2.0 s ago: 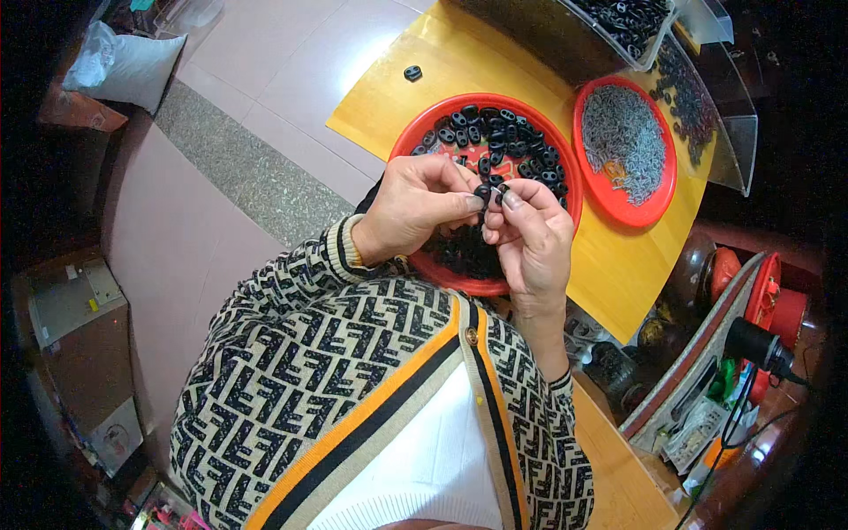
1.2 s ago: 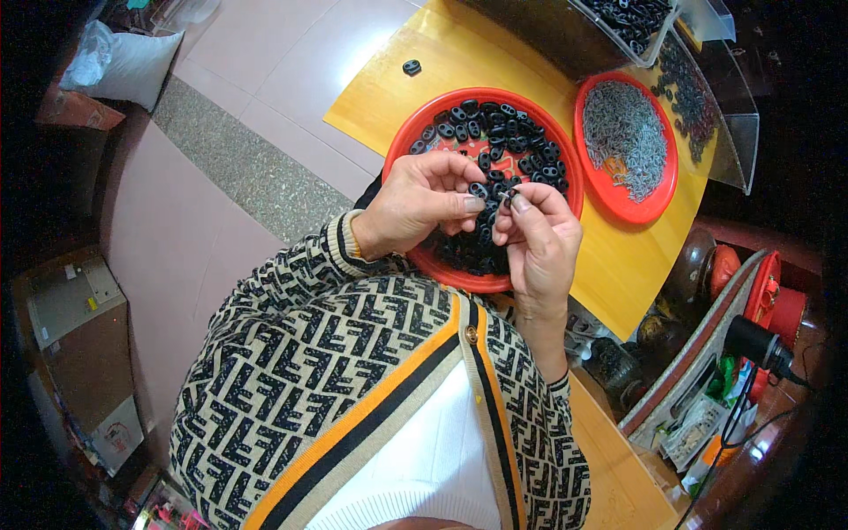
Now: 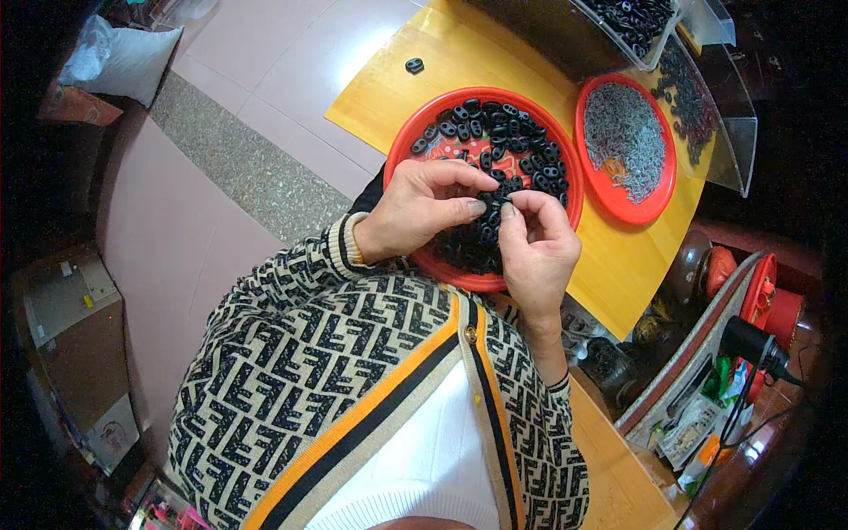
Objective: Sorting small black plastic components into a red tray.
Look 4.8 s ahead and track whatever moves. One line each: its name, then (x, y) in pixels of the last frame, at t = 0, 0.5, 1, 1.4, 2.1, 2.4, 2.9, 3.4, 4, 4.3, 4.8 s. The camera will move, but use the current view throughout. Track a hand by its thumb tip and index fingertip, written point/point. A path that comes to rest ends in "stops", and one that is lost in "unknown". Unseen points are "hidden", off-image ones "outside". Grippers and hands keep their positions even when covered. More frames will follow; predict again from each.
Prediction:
black oval cord-lock shell: (486, 199) (489, 201) (487, 198) (488, 202) (499, 219) (500, 207) hidden hidden hidden hidden hidden
black cord-lock insert with spring: (505, 201) (501, 199) (499, 195) (500, 199) (503, 220) (504, 209) hidden hidden hidden hidden hidden
left hand: (479, 209)/(493, 185) (483, 216)/(498, 184) (484, 209)/(497, 184) (483, 210)/(495, 185) (490, 230)/(505, 210) (492, 220)/(506, 200) (466, 210)/(477, 178) (432, 175)/(435, 155) (439, 176)/(444, 157) (438, 170)/(446, 153) (586, 157)/(602, 154)
right hand: (507, 207)/(512, 199) (502, 203)/(505, 198) (501, 198)/(504, 195) (513, 199)/(510, 192) (511, 223)/(509, 214) (509, 212)/(508, 205) (753, 147)/(739, 140) (554, 177)/(553, 170) (504, 184)/(506, 178) (490, 188)/(492, 178) (466, 183)/(466, 173)

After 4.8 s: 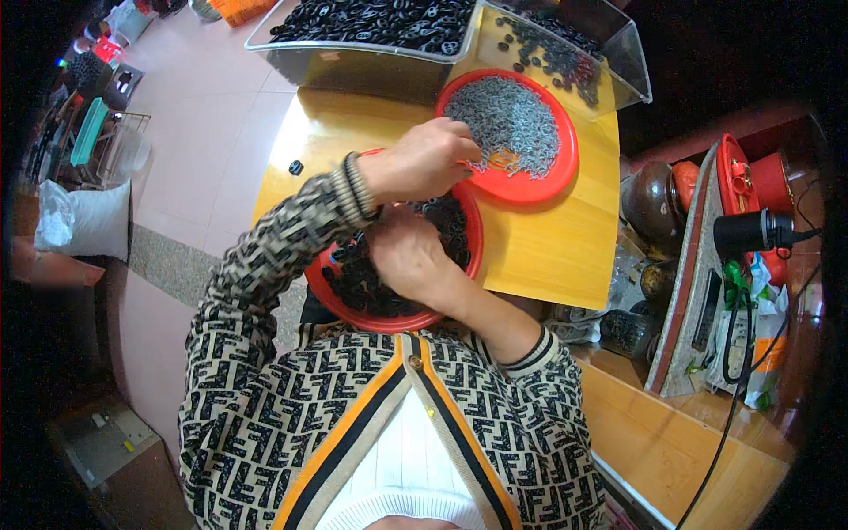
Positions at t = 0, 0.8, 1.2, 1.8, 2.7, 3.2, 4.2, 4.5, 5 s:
small metal spring: hidden hidden hidden hidden (453, 165) (457, 195) (476, 185) (471, 172) (418, 229)
left hand: (463, 167)/(477, 156) (484, 167)/(482, 164) (487, 160)/(486, 157) (487, 162)/(491, 158) (444, 163)/(453, 160) (453, 192)/(463, 172) (474, 190)/(469, 193) (465, 177)/(463, 187) (409, 225)/(410, 222)
right hand: (378, 241)/(376, 233) (371, 289)/(369, 280) (366, 293)/(363, 281) (364, 298)/(361, 285) (433, 241)/(428, 225) (465, 201)/(463, 193) (484, 192)/(480, 198) (498, 186)/(495, 191) (472, 199)/(472, 188)

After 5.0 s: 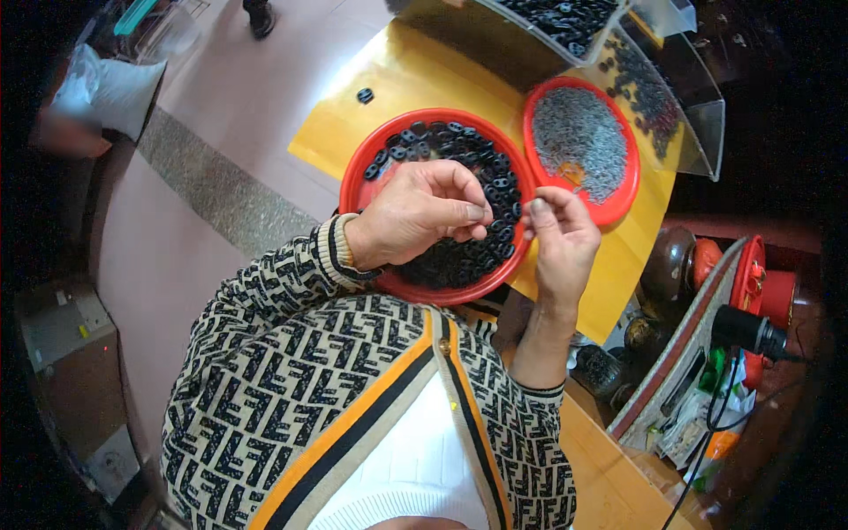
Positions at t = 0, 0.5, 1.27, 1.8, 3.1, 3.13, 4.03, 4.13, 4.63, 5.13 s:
small black cord-lock insert: hidden (473, 211) (473, 214) (473, 215) (482, 234) (486, 235) (478, 232) (481, 225) (472, 214) (455, 218)
small metal spring: (488, 212) (465, 211) (465, 215) (466, 216) (473, 234) (477, 235) (469, 235) (472, 228) (464, 216) (446, 221)
black oval cord-lock shell: hidden hidden hidden hidden hidden hidden (429, 184) (432, 189) (442, 213) (441, 211)
left hand: (480, 204)/(482, 202) (456, 207)/(464, 197) (459, 211)/(461, 200) (459, 215)/(463, 199) (412, 185)/(417, 171) (394, 168)/(400, 153) (428, 192)/(437, 170) (426, 188)/(438, 173) (435, 212)/(447, 196) (437, 220)/(445, 196)
right hand: (539, 201)/(542, 190) (479, 217)/(479, 200) (474, 221)/(477, 210) (475, 223)/(480, 213) (481, 239)/(482, 230) (487, 241)/(489, 231) (478, 239)/(476, 229) (482, 231)/(481, 223) (478, 217)/(477, 208) (459, 222)/(459, 213)

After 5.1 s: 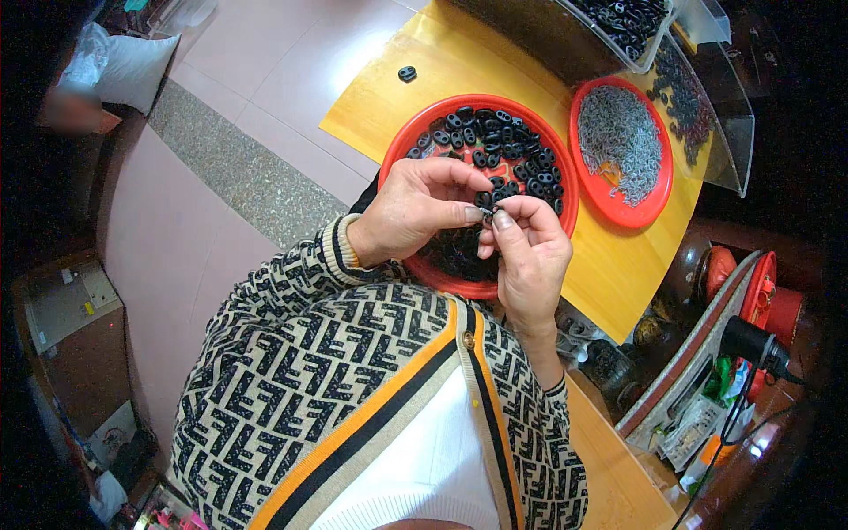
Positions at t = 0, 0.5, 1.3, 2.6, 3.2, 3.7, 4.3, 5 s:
small black cord-lock insert: (496, 209) (510, 210) (502, 209) (495, 226) (512, 202) hidden hidden hidden
black oval cord-lock shell: (482, 201) (485, 206) (488, 209) (491, 225) (506, 199) hidden hidden hidden
left hand: (478, 210)/(487, 186) (479, 217)/(491, 189) (480, 221)/(495, 196) (484, 237)/(500, 215) (483, 221)/(493, 181) outside (422, 200)/(437, 191) (538, 165)/(547, 160)
right hand: (500, 214)/(500, 205) (512, 212)/(515, 204) (504, 215)/(507, 209) (501, 225)/(491, 213) (522, 202)/(517, 201) (663, 164)/(659, 161) (571, 184)/(571, 178) (514, 212)/(512, 204)

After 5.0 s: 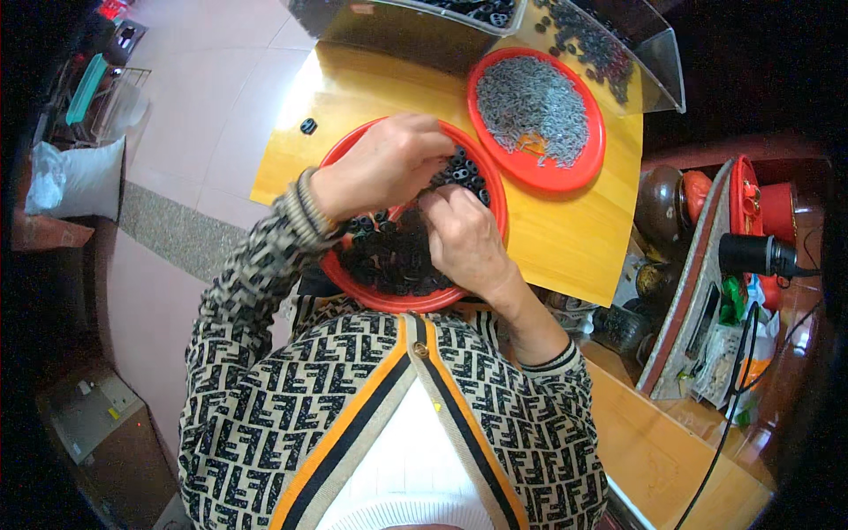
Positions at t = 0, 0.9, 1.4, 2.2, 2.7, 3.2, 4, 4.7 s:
small black cord-lock insert: hidden (448, 231) (434, 224) (411, 212) (405, 216) (407, 229) (412, 232) (446, 225)
small metal spring: hidden hidden hidden (390, 214) (392, 222) (399, 231) (405, 234) (438, 227)
left hand: (438, 163)/(445, 155) (509, 145)/(501, 136) (502, 147)/(511, 145) (382, 216)/(388, 180) (387, 225)/(396, 190) (394, 234)/(401, 210) (402, 236)/(406, 217) (309, 203)/(306, 182)
right hand: (436, 216)/(432, 209) (450, 235)/(452, 229) (446, 234)/(446, 216) (414, 220)/(415, 202) (407, 227)/(410, 213) (411, 239)/(411, 230) (416, 240)/(415, 236) (447, 230)/(448, 222)

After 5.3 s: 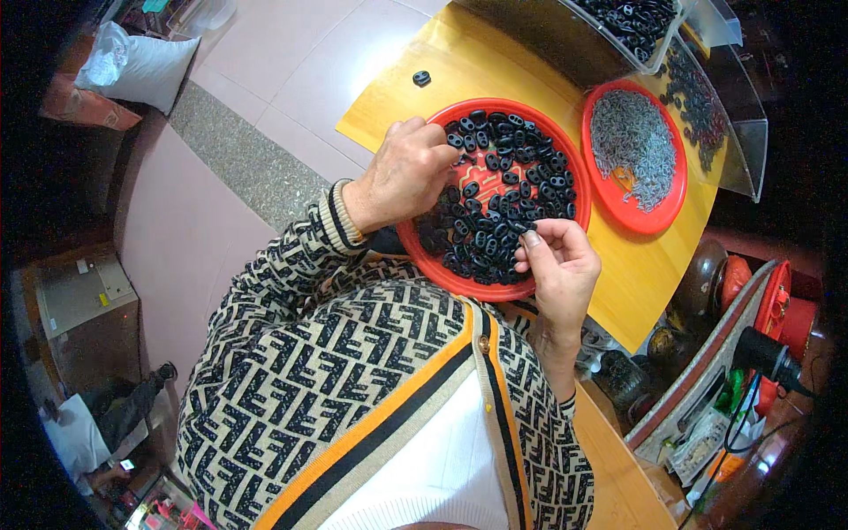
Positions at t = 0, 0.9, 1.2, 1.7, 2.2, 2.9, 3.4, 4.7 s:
small black cord-lock insert: (530, 229) (512, 205) (504, 200) (514, 204) (507, 213) (503, 213) stops
small metal spring: (522, 228) (504, 205) (496, 200) (506, 204) (499, 214) hidden hidden hidden
left hand: (447, 174)/(455, 160) (476, 221)/(488, 202) (477, 217)/(485, 198) (478, 217)/(488, 196) (476, 216)/(491, 191) (479, 222)/(494, 197) stops
right hand: (530, 233)/(532, 226) (517, 211)/(518, 202) (507, 207)/(508, 198) (519, 210)/(521, 202) (507, 218)/(511, 211) (502, 219)/(508, 214) (501, 219)/(504, 216) (499, 219)/(499, 212)

